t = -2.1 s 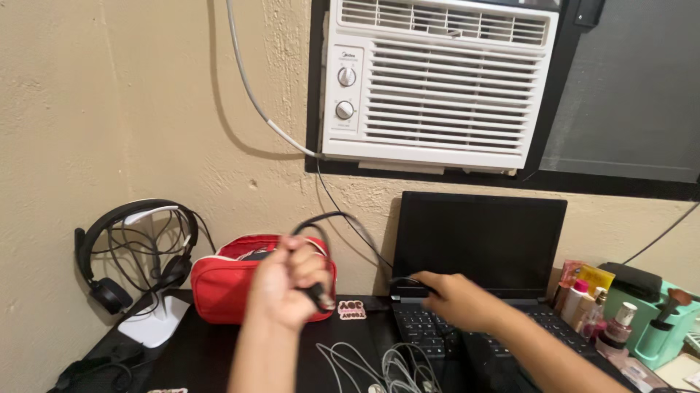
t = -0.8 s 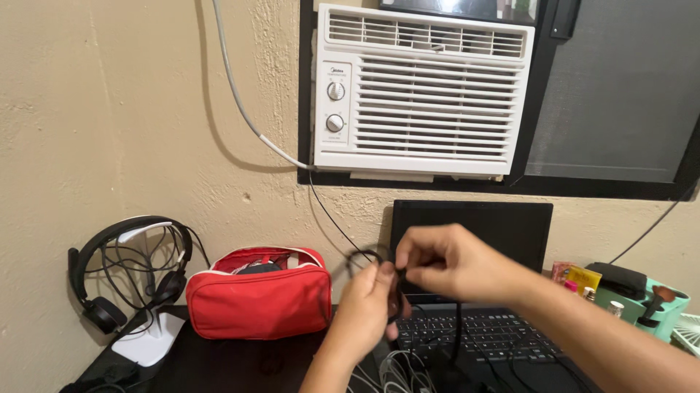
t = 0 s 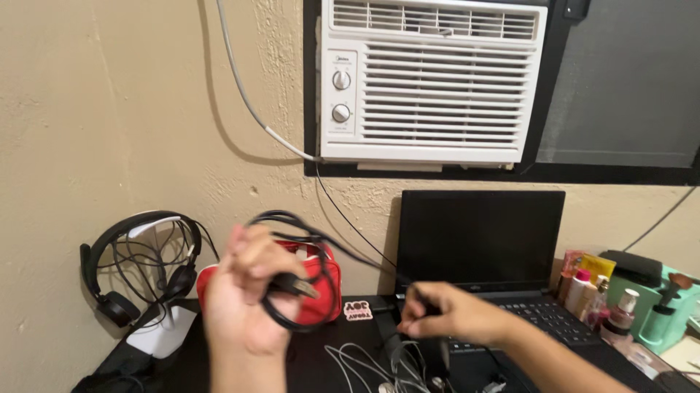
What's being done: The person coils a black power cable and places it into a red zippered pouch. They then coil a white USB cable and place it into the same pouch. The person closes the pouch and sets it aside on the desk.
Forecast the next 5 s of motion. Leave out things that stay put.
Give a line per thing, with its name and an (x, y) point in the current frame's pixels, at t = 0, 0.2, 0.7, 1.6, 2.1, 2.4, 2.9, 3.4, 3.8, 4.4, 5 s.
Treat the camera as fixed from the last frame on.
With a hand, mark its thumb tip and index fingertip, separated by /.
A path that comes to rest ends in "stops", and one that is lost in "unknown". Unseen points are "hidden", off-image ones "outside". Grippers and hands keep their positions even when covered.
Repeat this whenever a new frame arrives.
black power adapter with cable: (301, 267) (296, 272) (314, 270) (417, 272) (449, 314) (437, 334) (422, 254) (447, 276) (429, 298) (403, 268) (378, 253)
left hand: (238, 224)/(233, 245) (226, 225)/(225, 254) (261, 228)/(280, 241) (420, 200)/(417, 227) outside/(400, 2) outside (310, 72)/(318, 72) (414, 191)/(420, 206) (429, 202)/(437, 218) (390, 213)/(387, 242) (367, 202)/(373, 215)
right hand: (413, 329)/(424, 315) (399, 344)/(402, 324) (442, 349)/(385, 301) (427, 189)/(421, 208) (509, 306)/(471, 302) (461, 367)/(392, 327) (448, 288)/(461, 255) (432, 196)/(425, 198) (429, 200)/(428, 200) (443, 203)/(465, 216) (418, 289)/(394, 233)

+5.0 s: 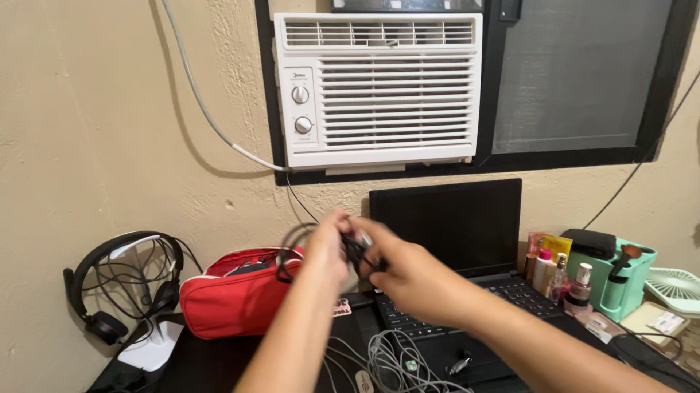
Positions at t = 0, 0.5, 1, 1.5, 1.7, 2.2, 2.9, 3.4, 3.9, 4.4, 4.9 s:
black power adapter with cable: (348, 251) (306, 238) (385, 255) (320, 226) (381, 258) (386, 242) (389, 250) (439, 231) (346, 226) (400, 249) (302, 199)
left hand: (338, 205)/(344, 216) (316, 192)/(330, 217) (345, 185)/(356, 216) (365, 196)/(370, 205) (376, 195)/(381, 227) (341, 176)/(359, 194) (395, 202)/(399, 221) (375, 153)/(379, 182) (360, 175)/(382, 199) (362, 172)/(370, 205) (278, 139)/(301, 151)
right hand: (380, 280)/(357, 231) (435, 188)/(436, 203) (393, 184)/(396, 197) (387, 314)/(391, 319) (381, 209)/(395, 214) (395, 258)/(385, 258) (405, 226)/(406, 220) (424, 236)/(427, 238) (416, 295)/(391, 277) (394, 191)/(399, 195) (364, 294)/(377, 292)

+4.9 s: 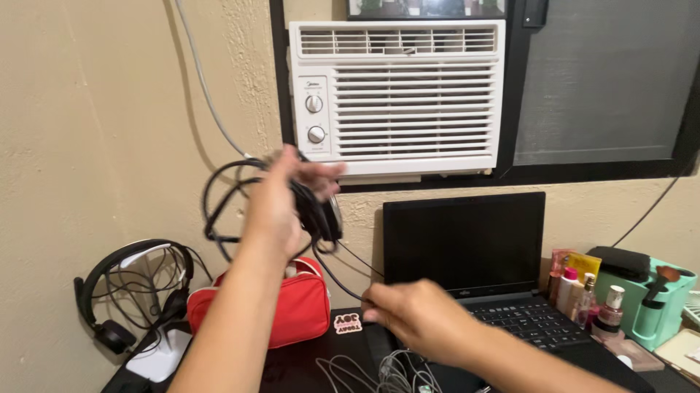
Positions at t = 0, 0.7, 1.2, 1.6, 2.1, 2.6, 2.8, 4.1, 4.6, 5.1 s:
black power adapter with cable: (306, 210) (349, 253) (327, 206) (326, 224) (399, 254) (426, 302) (414, 318) (259, 220) (249, 225) (250, 273)
red zippered pouch: (279, 306) (279, 306) (279, 306) (279, 306) (279, 306) (279, 306) (279, 306) (279, 306) (280, 293) (265, 287)
left hand: (283, 147)/(306, 159) (333, 181)/(334, 213) (298, 161)/(311, 188) (365, 190)/(357, 187) (399, 200)/(386, 231) (391, 278)/(372, 309) (384, 305)/(366, 330) (199, 200)/(215, 201) (268, 311)/(263, 312) (235, 292)/(232, 293)
right hand: (370, 311)/(384, 308) (368, 159)/(376, 168) (350, 295)/(337, 290) (399, 240)/(400, 236) (403, 265)/(401, 212) (490, 364)/(382, 240) (466, 375)/(367, 256) (231, 204)/(239, 190) (222, 223)/(228, 211) (234, 277)/(236, 271)

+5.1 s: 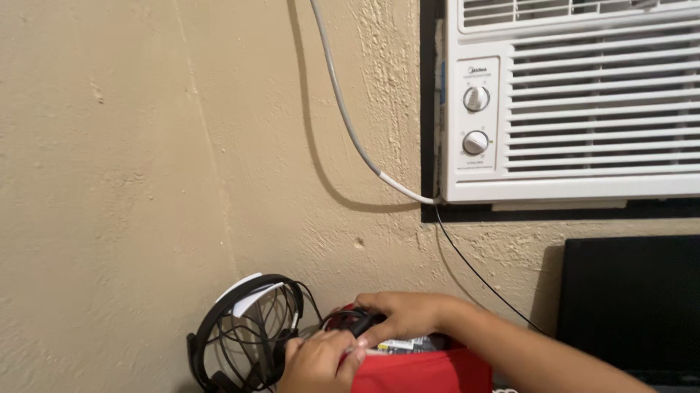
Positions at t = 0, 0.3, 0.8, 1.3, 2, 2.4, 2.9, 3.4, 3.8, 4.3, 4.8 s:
black power adapter with cable: (377, 333) (390, 328) (410, 322) hidden hidden hidden hidden hidden hidden hidden hidden
red zippered pouch: (405, 366) (406, 361) (406, 369) (405, 370) (397, 365) (399, 374) outside outside stops
left hand: (361, 358)/(355, 355) (362, 323)/(356, 317) (359, 306)/(362, 316) (352, 294)/(356, 305) (342, 300)/(347, 312) (344, 302)/(333, 302) (438, 340)/(420, 326) outside outside outside outside
right hand: (364, 347)/(358, 326) (375, 330)/(364, 327) (445, 330)/(443, 344) (401, 293)/(387, 294) (431, 311)/(439, 323) (489, 323)/(484, 319) outside outside outside outside outside

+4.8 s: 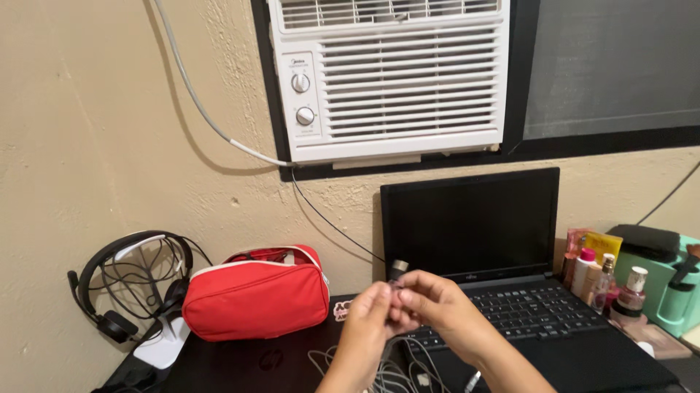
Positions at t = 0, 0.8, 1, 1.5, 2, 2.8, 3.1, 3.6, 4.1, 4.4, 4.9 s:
short black USB cable: (397, 275) (377, 301) (380, 304) (376, 293) (387, 289) (281, 237) hidden hidden hidden hidden hidden
white wired mouse: hidden hidden hidden outside outside outside outside outside outside outside (550, 357)
left hand: (382, 287)/(398, 306) (368, 300)/(365, 307) (368, 298)/(368, 304) (364, 284)/(365, 291) (365, 288)/(366, 299) (252, 286)/(240, 272) (243, 282)/(236, 275) (267, 277)/(259, 276) (355, 284)/(347, 283) (449, 374)/(440, 357) (521, 385)/(496, 294)
right hand: (402, 294)/(396, 289) (392, 313)/(383, 294) (392, 307)/(384, 297) (384, 299)/(385, 310) (412, 271)/(406, 286) (290, 224)/(295, 232) (277, 256)/(281, 258) (315, 252)/(303, 253) (506, 379)/(482, 351) outside (540, 377)/(521, 312)

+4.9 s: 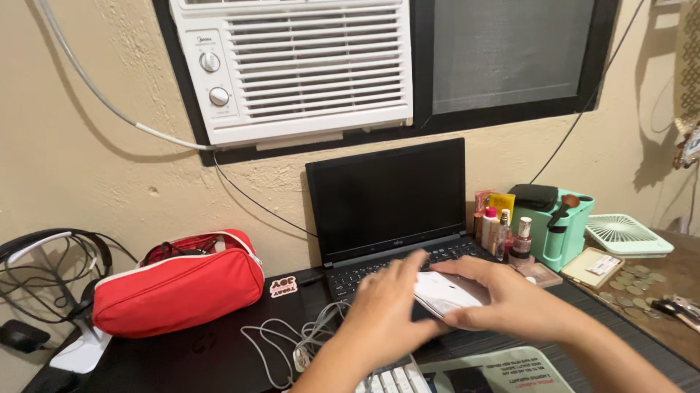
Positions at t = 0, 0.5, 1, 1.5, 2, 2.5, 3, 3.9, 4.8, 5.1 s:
white wired mouse: (446, 296) (478, 354) (497, 355) stops
white keyboard: (388, 382) (388, 382) (388, 382) (388, 382) (388, 382) (388, 382) outside outside outside outside
left hand: (438, 330)/(415, 255) (292, 355)/(291, 332) (378, 337)/(371, 324) (428, 303)/(422, 301) (257, 311)/(252, 310) outside outside outside outside outside
right hand: (451, 320)/(438, 269) (491, 381)/(465, 325) outside (489, 294)/(487, 292) (353, 329)/(344, 313) outside outside outside/(369, 373) outside/(422, 373) outside/(384, 378)

